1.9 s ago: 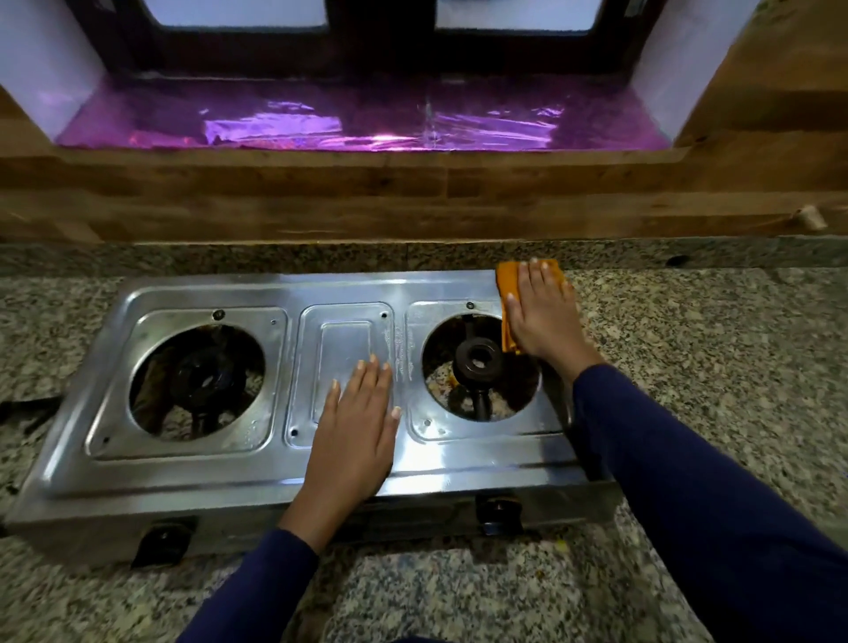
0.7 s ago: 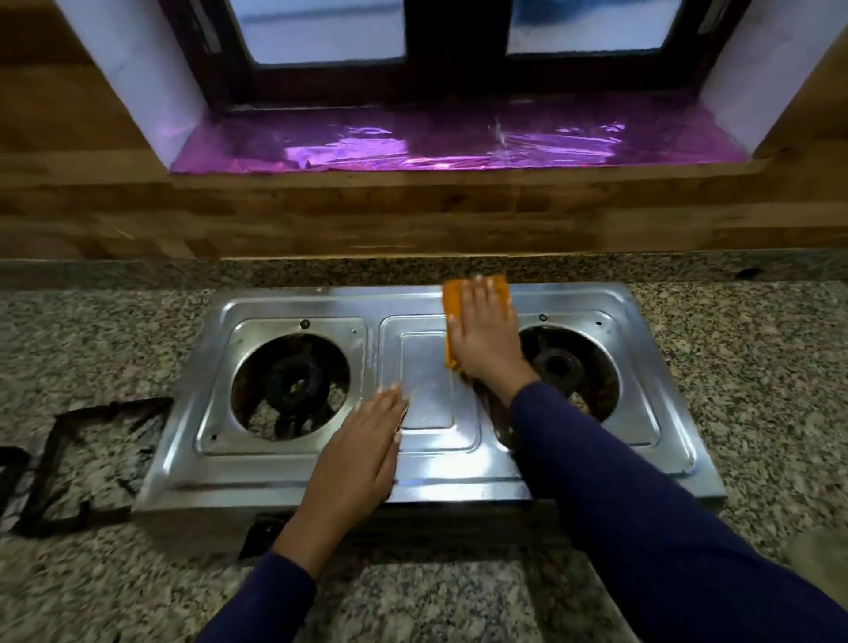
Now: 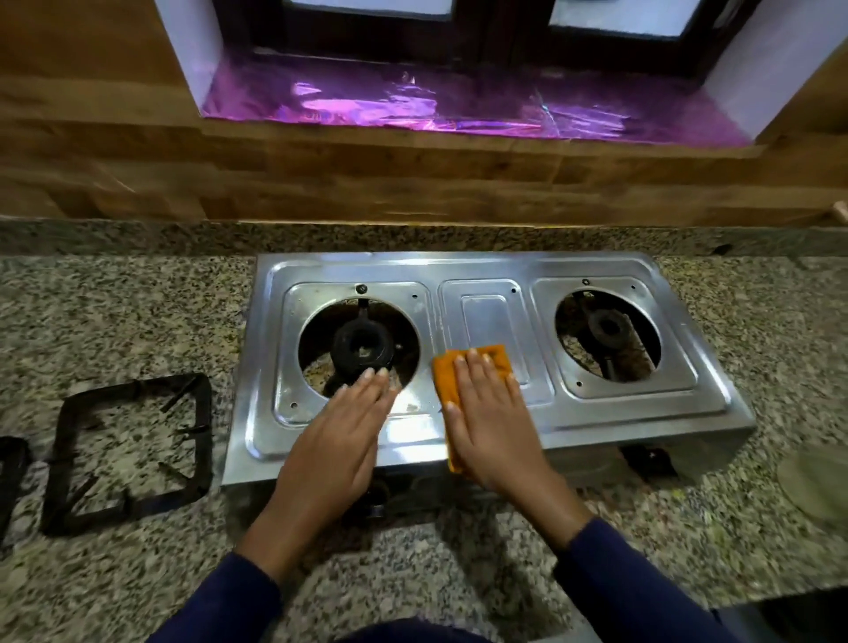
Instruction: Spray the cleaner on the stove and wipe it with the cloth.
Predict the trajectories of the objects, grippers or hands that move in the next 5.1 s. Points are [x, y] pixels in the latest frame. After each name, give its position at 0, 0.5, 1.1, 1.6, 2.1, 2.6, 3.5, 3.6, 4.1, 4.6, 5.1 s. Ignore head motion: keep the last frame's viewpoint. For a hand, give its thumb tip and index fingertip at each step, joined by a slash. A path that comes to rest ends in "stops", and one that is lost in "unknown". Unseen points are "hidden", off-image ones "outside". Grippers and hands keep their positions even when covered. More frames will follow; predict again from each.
orange cloth: [469, 391] [460, 260] [281, 274] [274, 444] [298, 437] [247, 429] [319, 414] [288, 409] [498, 332] [323, 266] [264, 430]
left hand: [372, 431]/[390, 383] [261, 392]/[242, 348] [249, 389]/[234, 345] [187, 385]/[231, 343] [133, 367]/[237, 348] [138, 378]/[219, 361] [236, 390]/[247, 352] [223, 381]/[246, 353] [281, 393]/[247, 358] [270, 394]/[248, 357] [190, 390]/[203, 358]
right hand: [452, 399]/[463, 351] [438, 246]/[468, 232] [254, 284]/[266, 247] [251, 483]/[229, 431] [290, 473]/[279, 414] [228, 466]/[213, 421] [291, 452]/[292, 391] [262, 449]/[256, 389] [489, 332]/[505, 293] [306, 272]/[315, 239] [253, 478]/[226, 431]

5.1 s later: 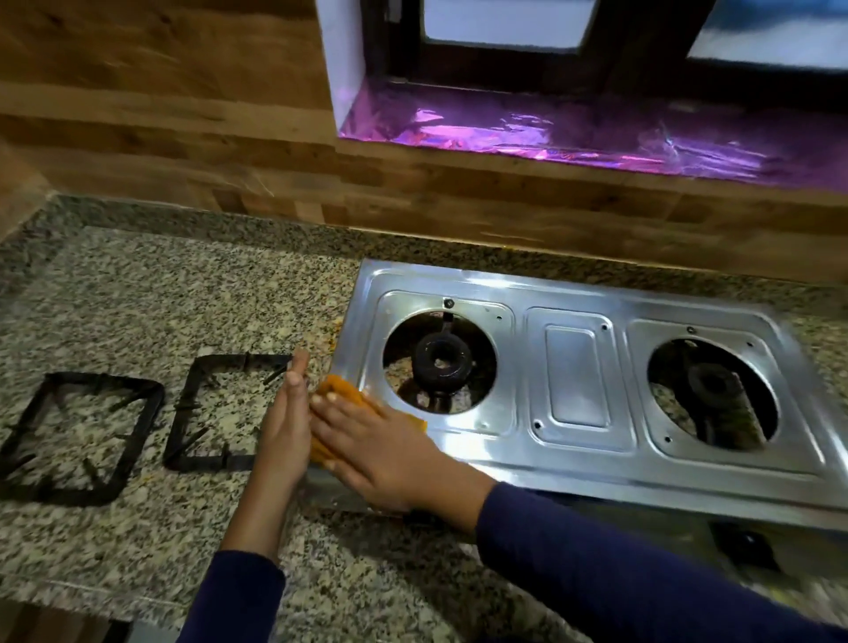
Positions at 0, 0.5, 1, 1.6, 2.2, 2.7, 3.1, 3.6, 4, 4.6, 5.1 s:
orange cloth: [347, 419] [555, 445] [353, 390] [718, 481] [792, 475] [737, 331] [734, 330] [837, 488] [765, 492] outside [655, 460]
left hand: [297, 370]/[309, 344] [334, 380]/[340, 351] [282, 363]/[318, 348] [603, 476]/[583, 414] [719, 468]/[683, 411] [700, 462]/[677, 412] [698, 462]/[684, 412] [712, 467]/[684, 413] [707, 467]/[676, 413] [649, 464]/[629, 424] [611, 498]/[595, 447]
right hand: [332, 459]/[316, 412] [548, 473]/[540, 418] [326, 402]/[335, 354] [709, 496]/[703, 452] [781, 476]/[779, 428] [724, 330]/[729, 294] [731, 335]/[723, 300] [837, 495]/[817, 445] [765, 507]/[747, 458] outside/[846, 457] [631, 484]/[612, 434]

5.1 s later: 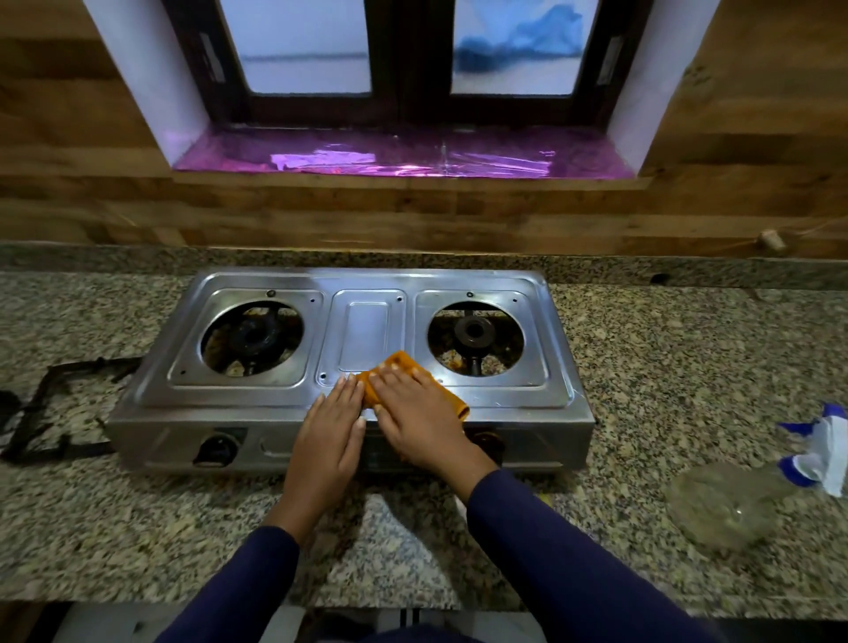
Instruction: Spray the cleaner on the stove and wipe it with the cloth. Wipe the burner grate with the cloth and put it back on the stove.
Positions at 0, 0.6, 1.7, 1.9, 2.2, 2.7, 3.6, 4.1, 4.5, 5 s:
orange cloth: [404, 386] [560, 412] [400, 382] [206, 400] [1, 435] [33, 444] outside outside outside outside
black square burner grate: [73, 410] [73, 410] [73, 410] [73, 410] [73, 410] [86, 409] outside outside outside outside
left hand: [360, 416]/[360, 384] [477, 445]/[477, 405] [278, 431]/[283, 401] [69, 451]/[73, 431] outside [30, 389]/[37, 408] outside outside outside outside
right hand: [377, 404]/[376, 372] [569, 444]/[547, 396] [426, 359]/[420, 335] [239, 372]/[231, 349] [18, 407]/[31, 390] [34, 458]/[62, 434] outside outside outside outside

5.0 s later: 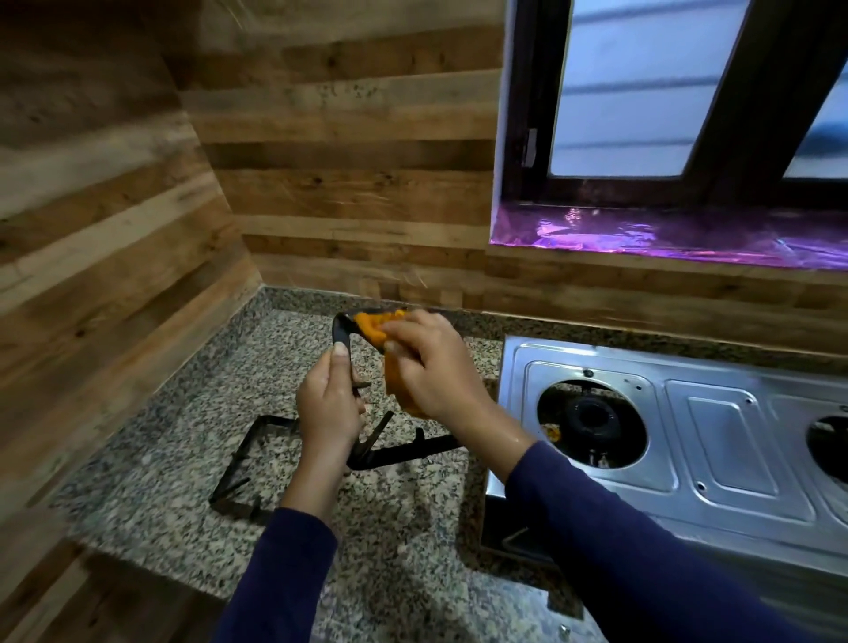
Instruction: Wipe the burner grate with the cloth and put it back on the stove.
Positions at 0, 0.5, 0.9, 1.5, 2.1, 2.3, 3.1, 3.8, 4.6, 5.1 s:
orange cloth: [390, 350] [466, 360] [455, 311] [419, 399] [493, 367] [554, 395] outside outside stops
black square burner grate: [404, 391] [383, 355] [399, 349] [379, 326] [416, 342] [464, 366] outside outside outside outside
left hand: [338, 342]/[356, 374] [301, 347]/[331, 368] [352, 318]/[358, 337] [303, 315]/[336, 345] [349, 322]/[377, 354] [401, 343]/[419, 373] [793, 464]/[819, 520] outside outside outside
right hand: [393, 339]/[379, 323] [433, 304]/[443, 331] [396, 302]/[425, 298] [408, 362]/[402, 345] [505, 375]/[487, 359] [565, 414]/[549, 384] outside outside outside outside

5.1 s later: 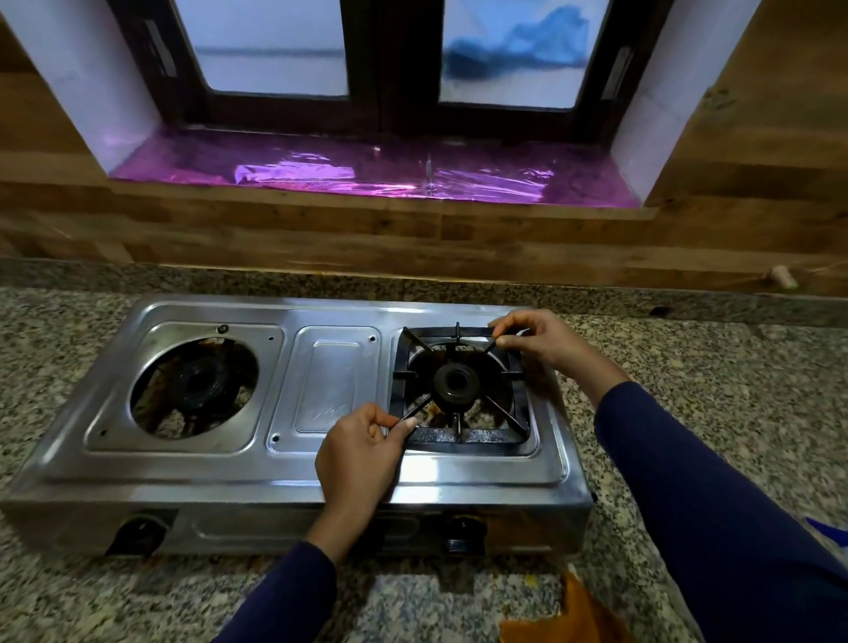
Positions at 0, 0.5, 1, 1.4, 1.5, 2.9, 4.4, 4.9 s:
orange cloth: [570, 620] [570, 620] [570, 620] [570, 620] [570, 620] outside outside outside
left hand: [411, 414]/[395, 432] [418, 416]/[400, 432] [416, 417]/[396, 431] [410, 411]/[391, 422] [413, 415]/[392, 428] [490, 516]/[482, 479] outside outside
right hand: [499, 344]/[497, 339] [497, 348]/[493, 339] [502, 353]/[495, 335] [501, 352]/[493, 331] [502, 352]/[493, 332] [540, 627]/[588, 622] outside outside

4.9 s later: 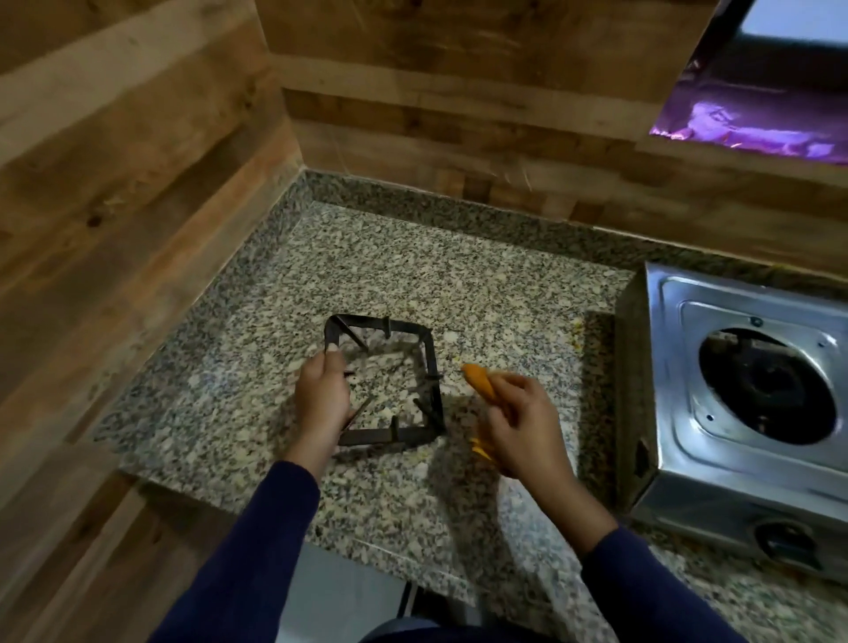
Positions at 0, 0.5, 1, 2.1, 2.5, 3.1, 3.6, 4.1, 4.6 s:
orange cloth: [486, 411] [591, 395] outside outside outside outside outside outside outside
black square burner grate: [382, 381] [500, 308] [715, 293] outside outside outside outside outside outside
left hand: [331, 348]/[347, 365] [423, 293]/[451, 315] [613, 261]/[634, 299] outside outside outside outside outside outside
right hand: [496, 402]/[492, 372] [584, 395]/[584, 337] outside outside outside outside outside outside outside

